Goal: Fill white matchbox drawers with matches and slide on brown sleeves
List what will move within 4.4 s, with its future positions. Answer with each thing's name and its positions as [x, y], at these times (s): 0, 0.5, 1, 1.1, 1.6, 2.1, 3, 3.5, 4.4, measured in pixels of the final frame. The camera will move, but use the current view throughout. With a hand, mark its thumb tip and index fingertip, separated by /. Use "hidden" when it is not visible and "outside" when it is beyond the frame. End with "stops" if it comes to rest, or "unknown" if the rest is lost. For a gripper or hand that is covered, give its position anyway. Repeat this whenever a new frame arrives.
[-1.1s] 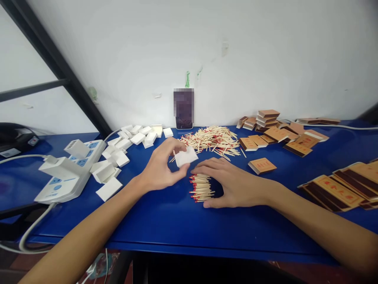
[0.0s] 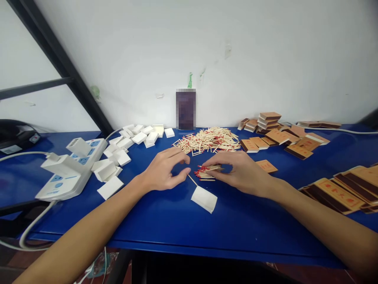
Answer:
bunch of red-tipped matches: [207, 171] [207, 192] [203, 192] [204, 193] [203, 194] [205, 195] [205, 195] [207, 195] [206, 192]
left hand: [189, 169]/[189, 168] [196, 212]/[208, 175] [201, 209]/[209, 174] [203, 212]/[208, 177] [199, 192]/[196, 189] [201, 191]/[198, 189] [205, 212]/[199, 194] [207, 210]/[204, 194] [208, 210]/[199, 191]
right hand: [207, 170]/[202, 170] [205, 196]/[202, 204] [208, 197]/[202, 196] [213, 194]/[208, 191] [213, 196]/[217, 195] [209, 197]/[215, 199] [213, 197]/[216, 197] [208, 191]/[210, 194] [208, 197]/[218, 198]

